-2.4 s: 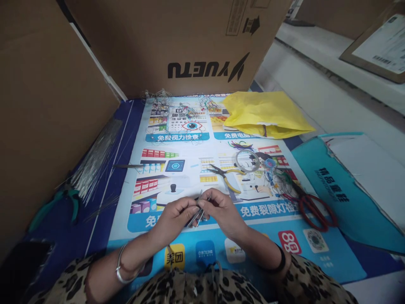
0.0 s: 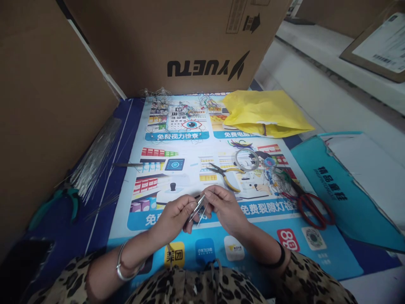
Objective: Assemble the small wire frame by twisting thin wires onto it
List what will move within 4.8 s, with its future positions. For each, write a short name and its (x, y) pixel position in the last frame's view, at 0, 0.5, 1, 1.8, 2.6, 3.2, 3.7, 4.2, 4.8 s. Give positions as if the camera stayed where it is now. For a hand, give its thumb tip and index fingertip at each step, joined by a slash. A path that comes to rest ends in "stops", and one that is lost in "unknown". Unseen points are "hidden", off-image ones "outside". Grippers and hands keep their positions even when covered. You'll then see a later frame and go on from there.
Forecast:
small silver wire frame: (198, 209) (182, 186) (179, 191) (184, 190) (188, 191) (192, 191) (194, 191) (192, 189) (193, 195)
bent black strip: (195, 212) (188, 202) (182, 204) (191, 201) stops
left hand: (197, 202)/(197, 216) (173, 181)/(177, 185) (164, 177)/(170, 181) (173, 180)/(179, 181) (185, 194)/(185, 199) unknown
right hand: (207, 192)/(204, 197) (205, 188)/(204, 191) (195, 182)/(196, 184) (204, 182)/(201, 175) (206, 193)/(206, 195) (284, 180)/(281, 184) (299, 170)/(296, 173) (250, 179)/(245, 175) (203, 192)/(202, 191)

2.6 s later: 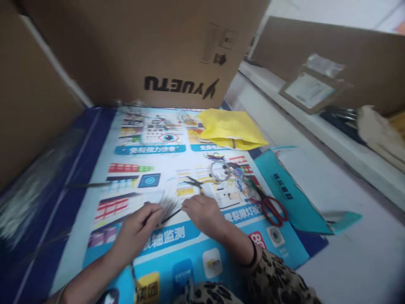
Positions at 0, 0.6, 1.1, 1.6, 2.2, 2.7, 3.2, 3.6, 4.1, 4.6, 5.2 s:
small silver wire frame: (166, 207) (170, 206) (173, 206) (170, 204) (171, 210) (171, 208) (176, 207) (178, 216) (177, 215) (174, 182) (175, 165)
right hand: (185, 207)/(185, 209) (252, 188)/(250, 191) (263, 178)/(261, 180) (225, 188)/(221, 185) (182, 206)/(181, 205) (178, 212)/(177, 216) (183, 208)/(179, 204) (189, 213)/(189, 219) (185, 217)/(191, 220) (185, 187)/(183, 190) (181, 168)/(177, 169)

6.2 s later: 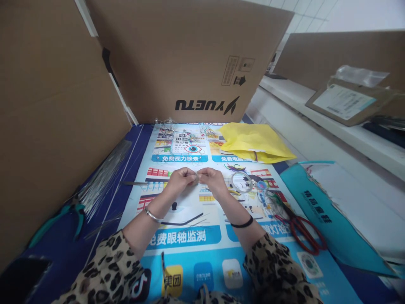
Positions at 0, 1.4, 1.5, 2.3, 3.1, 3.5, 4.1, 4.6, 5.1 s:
small silver wire frame: (197, 175) (196, 182) (195, 184) (195, 184) (198, 192) (202, 181) stops
left hand: (196, 177)/(194, 179) (191, 186)/(193, 183) (191, 190)/(193, 185) (187, 194)/(191, 188) (192, 193)/(196, 198) (188, 183)/(190, 185) (195, 183)/(198, 186) (199, 180)/(199, 182) (201, 181)/(201, 183)
right hand: (198, 175)/(197, 174) (195, 233)/(192, 237) (195, 235)/(192, 239) (201, 221)/(187, 216) (199, 204)/(198, 207) (209, 189)/(206, 192) (209, 184)/(205, 185) (204, 180)/(204, 180) (207, 181)/(206, 181)

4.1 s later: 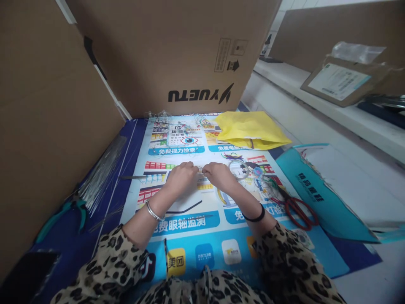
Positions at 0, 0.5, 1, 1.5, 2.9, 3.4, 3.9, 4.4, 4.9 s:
small silver wire frame: (200, 171) (199, 171) (201, 171) (200, 169) (202, 184) (203, 182) (204, 175) (202, 174) (202, 171)
left hand: (192, 174)/(195, 176) (197, 170)/(197, 172) (198, 171)/(198, 173) (195, 168)/(197, 169) (198, 190)/(201, 194) (195, 186)/(197, 191) (196, 178)/(201, 180) (200, 174)/(199, 177) (196, 168)/(196, 171)
right hand: (207, 173)/(203, 175) (201, 169)/(201, 170) (204, 171)/(204, 171) (208, 170)/(207, 168) (212, 195)/(210, 198) (211, 188)/(209, 192) (212, 179)/(208, 181) (206, 176)/(204, 177) (210, 174)/(207, 173)

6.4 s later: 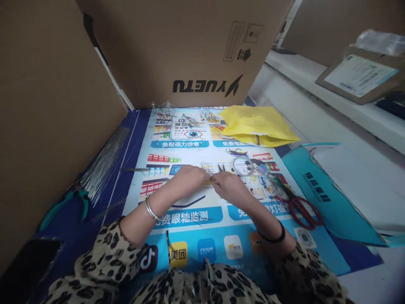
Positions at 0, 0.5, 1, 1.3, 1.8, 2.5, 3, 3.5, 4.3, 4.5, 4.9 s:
small silver wire frame: (209, 178) (211, 174) (210, 171) (209, 170) (208, 168) (206, 167) (208, 168) (208, 169) (206, 188) (205, 193) (210, 185)
left hand: (202, 179)/(202, 184) (206, 179)/(206, 180) (202, 175)/(207, 177) (206, 170)/(206, 172) (207, 171)/(205, 170) (200, 163)/(201, 164) (204, 167)/(205, 167) (206, 168)/(206, 169) (200, 192)/(200, 198) (197, 196)/(196, 200) (202, 189)/(200, 194)
right hand: (217, 183)/(214, 185) (219, 180)/(214, 181) (217, 175)/(212, 175) (212, 172)/(211, 173) (214, 171)/(210, 168) (206, 222)/(201, 223) (207, 213)/(207, 216) (211, 222)/(205, 223) (215, 194)/(209, 196) (214, 198)/(209, 201) (215, 190)/(212, 195)

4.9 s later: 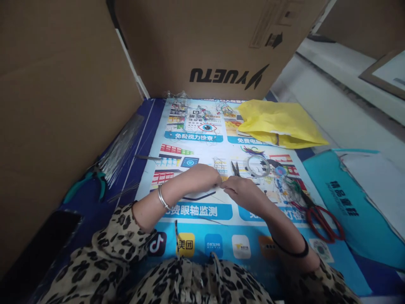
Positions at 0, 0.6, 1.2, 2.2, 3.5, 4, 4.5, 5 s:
small silver wire frame: (221, 182) (224, 167) (222, 166) stops
small bunch of thin dark wires: (123, 193) (123, 193) (123, 193) (123, 193) (153, 208) (167, 214) (177, 215) (184, 215)
left hand: (213, 184)/(211, 189) (218, 172)/(219, 174) (216, 164)/(219, 165) (176, 182)/(179, 183) (151, 214)/(154, 208) (169, 218)/(173, 220) (174, 216)/(177, 220) (181, 216)/(185, 217)
right hand: (227, 187)/(222, 191) (229, 171)/(225, 174) (223, 163)/(222, 163) (220, 197)/(219, 200) (216, 203)/(217, 205) (214, 221)/(207, 222) (206, 214)/(203, 217) (190, 220)/(189, 223)

